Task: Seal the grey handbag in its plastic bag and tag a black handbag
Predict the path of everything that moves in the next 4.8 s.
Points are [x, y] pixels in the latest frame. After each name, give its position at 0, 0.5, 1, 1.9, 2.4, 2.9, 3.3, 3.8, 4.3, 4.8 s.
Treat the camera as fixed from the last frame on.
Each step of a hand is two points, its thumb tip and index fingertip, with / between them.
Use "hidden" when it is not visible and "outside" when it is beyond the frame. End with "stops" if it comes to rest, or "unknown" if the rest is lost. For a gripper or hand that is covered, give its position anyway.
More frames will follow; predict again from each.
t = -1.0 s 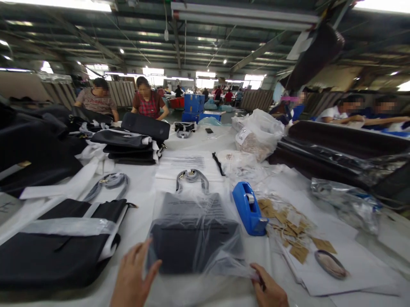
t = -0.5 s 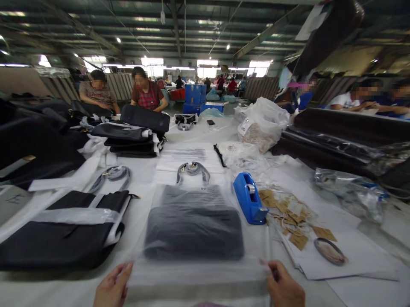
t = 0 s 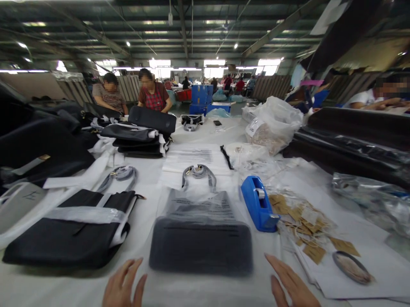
left hand: [144, 274]/[145, 260] [191, 261]/[200, 239] [177, 261]/[188, 243] [140, 280]/[157, 281] [138, 250]/[139, 255] [138, 249]/[138, 260] [152, 240]/[150, 251] [139, 252]/[140, 259] [145, 248]/[142, 254] [195, 283]/[205, 263]

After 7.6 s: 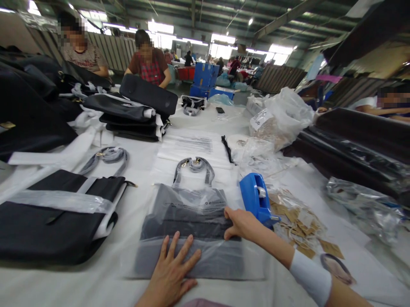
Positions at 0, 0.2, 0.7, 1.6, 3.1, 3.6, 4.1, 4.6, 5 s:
grey handbag in clear plastic bag: [191, 225] [188, 229] [189, 229] [186, 225] [181, 223] [178, 224] stops
piece of clear tape: hidden hidden [271, 210] [190, 250] [149, 239] [149, 232] [149, 227] [142, 236] [154, 236]
left hand: [191, 277]/[200, 253] [189, 274]/[201, 254] [189, 274]/[200, 255] [145, 235]/[143, 221] [140, 232]/[143, 232] [145, 234]/[143, 231] [150, 236]/[144, 229] stops
right hand: [226, 237]/[226, 220] [271, 203]/[269, 209] [278, 213]/[275, 218] [188, 252]/[193, 259] [153, 240]/[153, 246] [150, 235]/[155, 237] [154, 228]/[152, 228] [143, 232]/[146, 235] [151, 239]/[155, 231]

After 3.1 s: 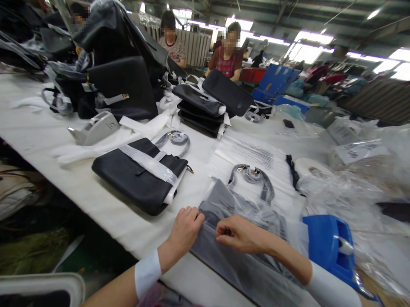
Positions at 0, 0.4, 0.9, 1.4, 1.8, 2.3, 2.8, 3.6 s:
piece of clear tape: [216, 235] [206, 225] [206, 219] [207, 226] [210, 231] [210, 230] [212, 221] [208, 216]
left hand: [199, 220]/[200, 221] [204, 225]/[201, 220] [205, 228]/[200, 219] stops
right hand: [221, 238]/[219, 243] [209, 229]/[211, 232] [211, 223]/[209, 222] [211, 225]/[208, 227] [213, 233]/[209, 226] [215, 232]/[208, 224] [225, 213]/[214, 216] [208, 217]/[208, 196]

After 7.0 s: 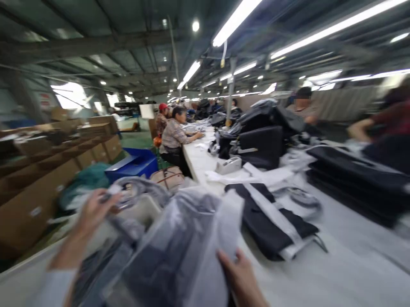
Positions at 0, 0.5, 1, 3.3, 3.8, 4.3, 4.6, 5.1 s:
black handbag with wrapped strap: [269, 217] [269, 217] [271, 217] hidden hidden outside stops
right hand: [218, 252]/[218, 245] [272, 255]/[266, 260] [308, 240]/[300, 246] unknown

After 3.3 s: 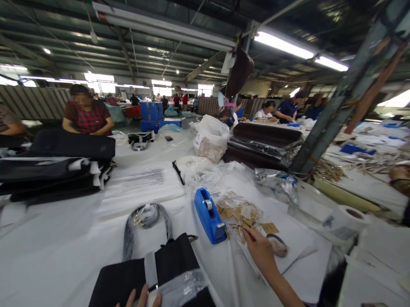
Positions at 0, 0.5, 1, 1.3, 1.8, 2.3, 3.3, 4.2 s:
black handbag with wrapped strap: hidden hidden [145, 289] [145, 289] [145, 289] [145, 289] [145, 289] [151, 276]
brown hang tag with string: hidden [245, 225] [237, 246] outside [210, 299] [195, 297] outside [156, 288]
right hand: [243, 231]/[239, 229] [239, 211]/[239, 212] [224, 227]/[221, 226] [191, 268]/[193, 270] [201, 279]/[195, 275] [188, 278]/[190, 287] [191, 271]/[187, 257] [158, 257]/[164, 264]

